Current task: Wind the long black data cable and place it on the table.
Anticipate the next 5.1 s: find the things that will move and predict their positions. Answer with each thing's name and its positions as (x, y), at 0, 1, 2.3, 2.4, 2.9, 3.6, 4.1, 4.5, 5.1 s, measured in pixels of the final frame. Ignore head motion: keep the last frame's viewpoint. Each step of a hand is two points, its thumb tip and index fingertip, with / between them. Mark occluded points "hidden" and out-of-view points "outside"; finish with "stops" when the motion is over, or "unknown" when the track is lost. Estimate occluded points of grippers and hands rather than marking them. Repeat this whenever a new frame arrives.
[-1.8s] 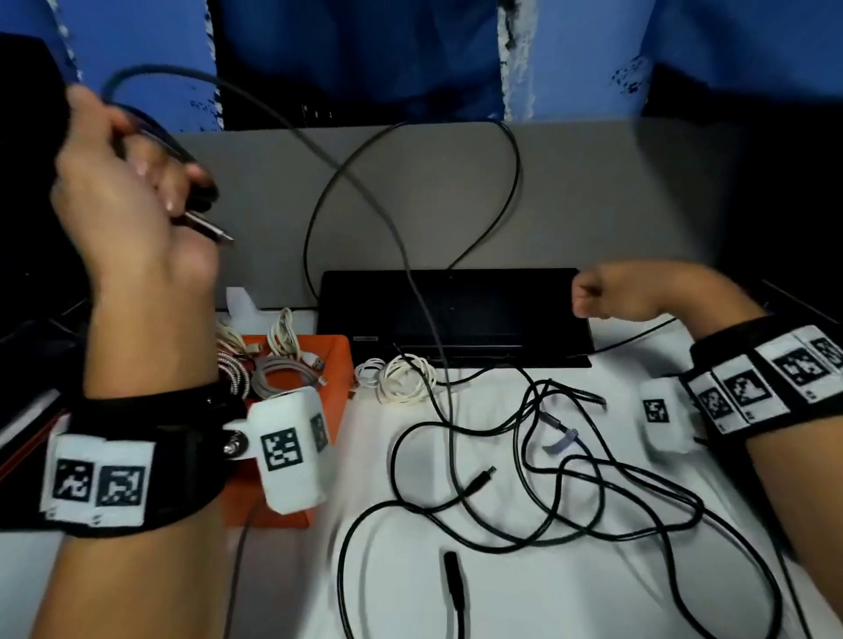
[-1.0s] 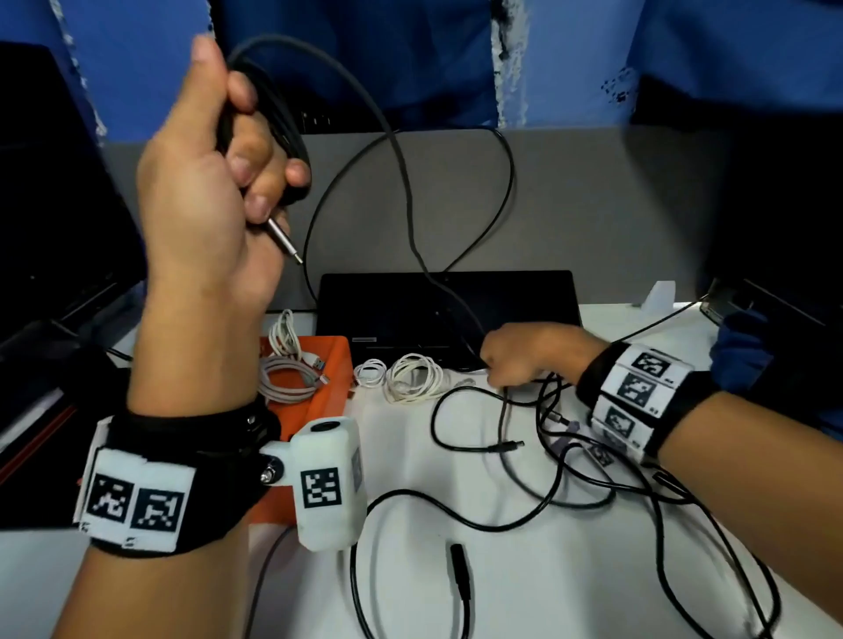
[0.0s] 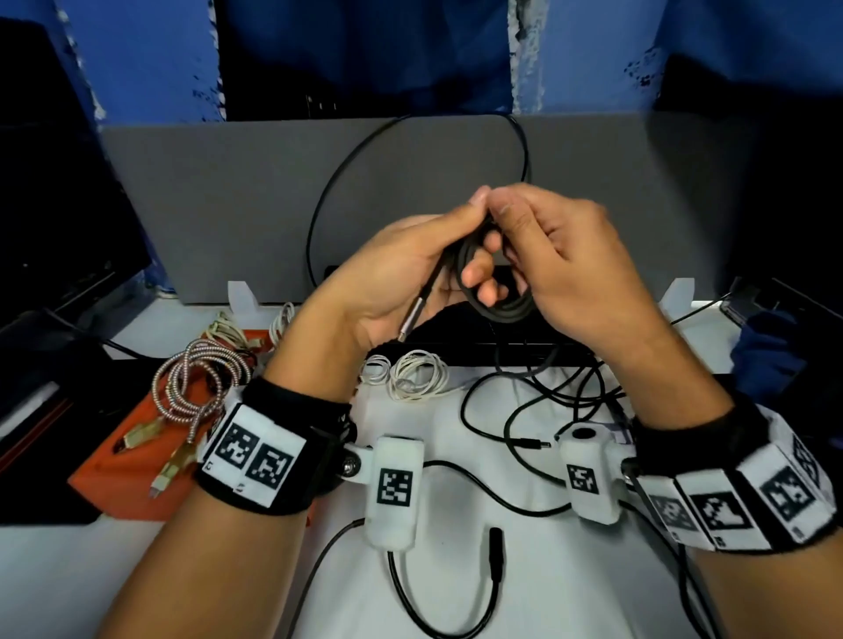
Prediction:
dark braided data cable with silver plugs: (494, 306) (413, 172) (480, 315) (487, 298) (481, 214) (444, 284) (494, 211) (451, 201) (462, 241)
left hand: (481, 199)/(494, 253) (392, 137)/(420, 118) (470, 177)/(461, 244) (483, 161)/(475, 225) (448, 151)/(525, 162) (477, 241)/(495, 312) (445, 144)/(458, 195) (436, 163)/(470, 214) (470, 161)/(492, 241)
right hand: (491, 193)/(476, 233) (457, 288)/(429, 271) (478, 198)/(482, 239) (500, 176)/(492, 225) (517, 177)/(485, 223) (488, 241)/(496, 266) (525, 159)/(477, 250) (497, 175)/(490, 230) (502, 181)/(498, 218)

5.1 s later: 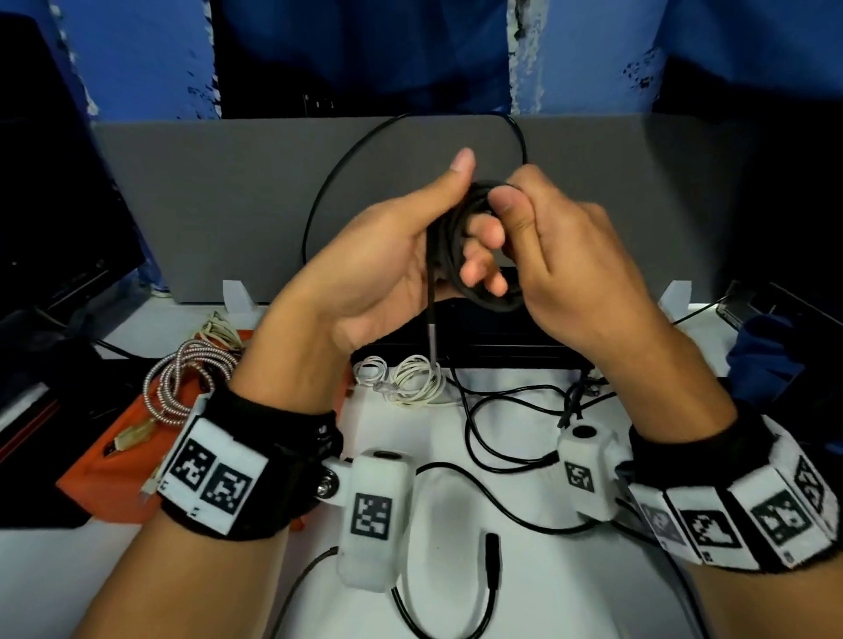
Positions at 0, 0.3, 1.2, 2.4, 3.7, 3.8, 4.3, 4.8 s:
dark braided data cable with silver plugs: (458, 244) (504, 166) (399, 174) (467, 220) (485, 198) (487, 203) (498, 212) (473, 239)
left hand: (467, 163)/(489, 244) (491, 148)/(509, 217) (449, 184)/(442, 227) (452, 162)/(432, 212) (445, 152)/(454, 219) (445, 157)/(456, 220) (473, 192)/(463, 255) (429, 184)/(446, 177)
right hand: (499, 184)/(496, 221) (537, 146)/(500, 179) (447, 301)/(438, 301) (504, 186)/(477, 168) (536, 152)/(492, 182) (528, 160)/(489, 189) (533, 159)/(517, 216) (492, 194)/(498, 233)

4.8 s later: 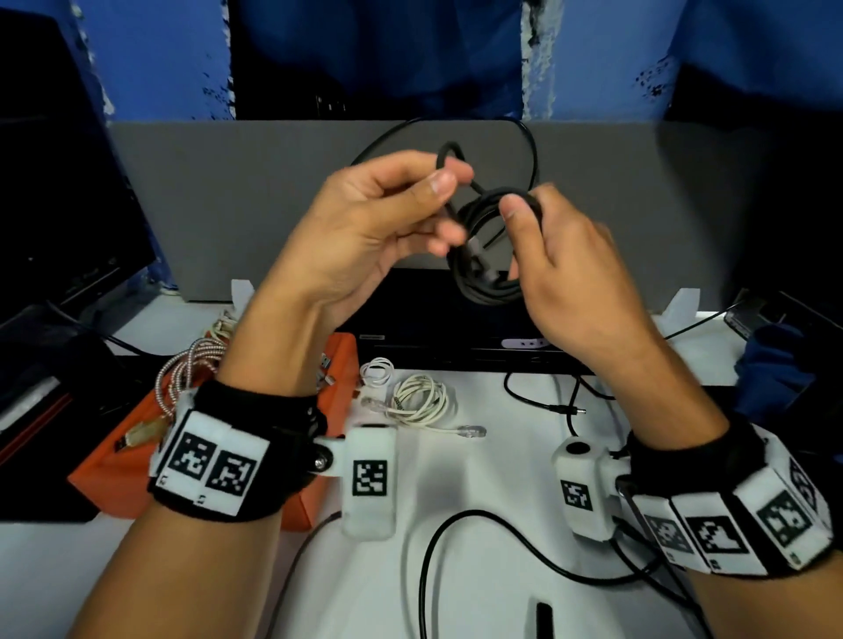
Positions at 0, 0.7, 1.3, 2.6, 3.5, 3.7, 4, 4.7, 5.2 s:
dark braided data cable with silver plugs: (487, 244) (521, 215) (485, 228) (516, 226) (467, 194) (464, 199) (448, 227) (446, 341) (466, 378)
left hand: (446, 188)/(463, 182) (518, 248)/(506, 250) (474, 241)/(490, 220) (486, 203)/(481, 239) (444, 191)/(461, 208) (451, 204)/(461, 224) (458, 183)/(431, 160) (462, 373)/(484, 312) (462, 384)/(475, 355)
right hand: (508, 199)/(512, 238) (526, 198)/(542, 227) (506, 193)/(496, 240) (527, 207)/(506, 217) (507, 226)/(472, 220) (514, 212)/(473, 211) (488, 234)/(458, 250) (459, 320)/(465, 356) (454, 346)/(457, 380)

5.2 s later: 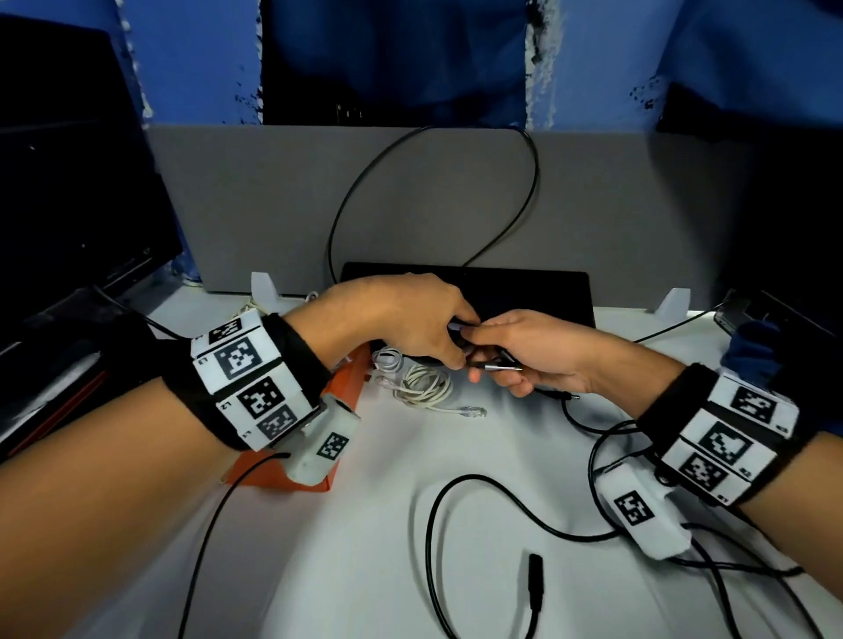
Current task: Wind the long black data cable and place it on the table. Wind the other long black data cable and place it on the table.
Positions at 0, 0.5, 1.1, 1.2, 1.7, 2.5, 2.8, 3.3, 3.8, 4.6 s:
dark braided data cable with silver plugs: (472, 345) (408, 420) (393, 418) (392, 418) (405, 417) stops
glossy black data cable: (580, 538) (585, 539) (612, 428) (616, 416) (651, 414) (624, 397) (601, 390) (593, 415) (611, 299) (609, 339)
left hand: (467, 363)/(479, 339) (433, 438)/(445, 412) (409, 443)/(433, 405) (416, 435)/(439, 394) (498, 363)/(491, 367) (562, 242)/(562, 229) (544, 160)/(544, 168) (468, 174)/(479, 169) (551, 308)/(557, 311) (570, 191)/(563, 195)
right hand: (460, 330)/(462, 360) (498, 517)/(522, 495) (539, 335)/(556, 353) (546, 310)/(567, 327) (623, 306)/(635, 324) (566, 235)/(583, 256) (533, 233)/(543, 254) (533, 407)/(533, 404) (627, 101)/(614, 120) (551, 144)/(558, 146)

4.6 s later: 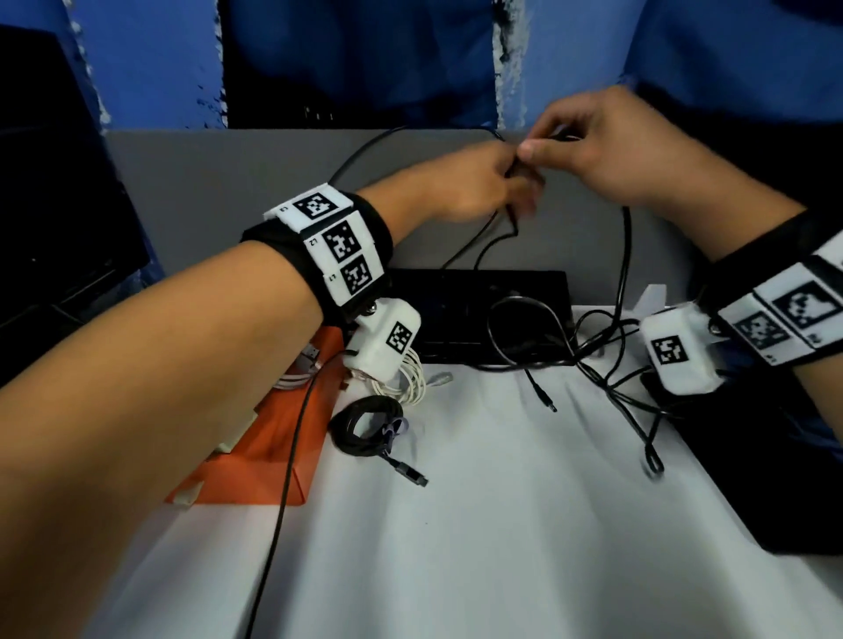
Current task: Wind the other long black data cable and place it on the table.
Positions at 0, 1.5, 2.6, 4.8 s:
glossy black data cable: (580, 343) (511, 306) (628, 328) (558, 343)
left hand: (539, 192)/(534, 196) (442, 111)/(450, 127) (390, 68)/(377, 115) (298, 93)/(330, 104)
right hand: (517, 145)/(525, 147) (600, 128)/(625, 162) (699, 61)/(698, 91) (583, 252)/(593, 273)

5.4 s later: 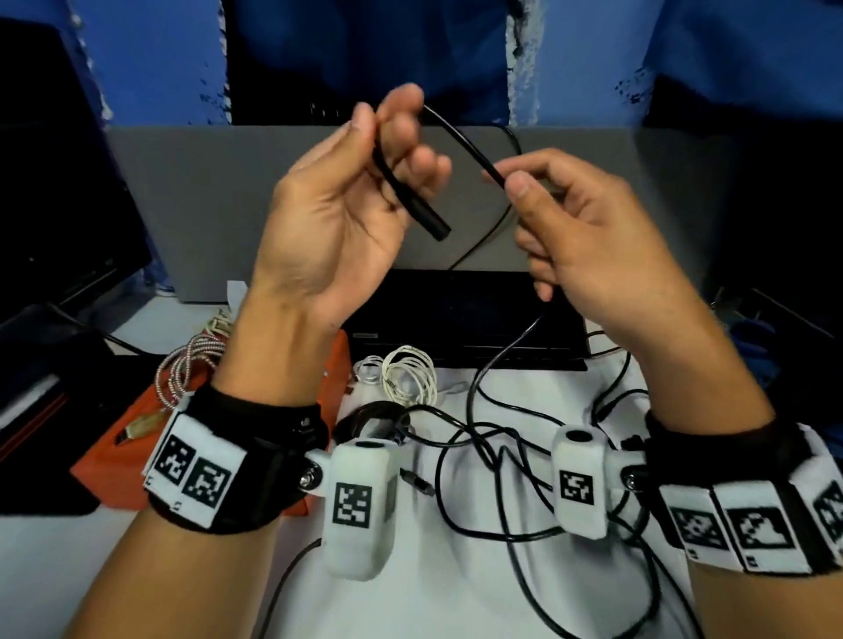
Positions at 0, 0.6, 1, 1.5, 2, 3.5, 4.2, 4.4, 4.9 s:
glossy black data cable: (507, 435) (566, 484) (641, 393) (622, 362) (536, 427) (513, 437) (595, 274) (594, 259) (519, 385)
left hand: (377, 128)/(431, 120) (486, 211)/(471, 238) (420, 242)/(411, 299) (325, 112)/(359, 131) (469, 208)/(495, 222) (393, 109)/(437, 104) (315, 138)/(327, 169) (311, 145)/(323, 173) (465, 173)/(482, 216)
right hand: (510, 179)/(486, 184) (450, 288)/(453, 325) (585, 258)/(569, 272) (599, 265)/(632, 264) (509, 186)/(486, 211) (436, 330)/(416, 341) (638, 159)/(637, 211) (711, 188)/(681, 201) (503, 199)/(474, 183)

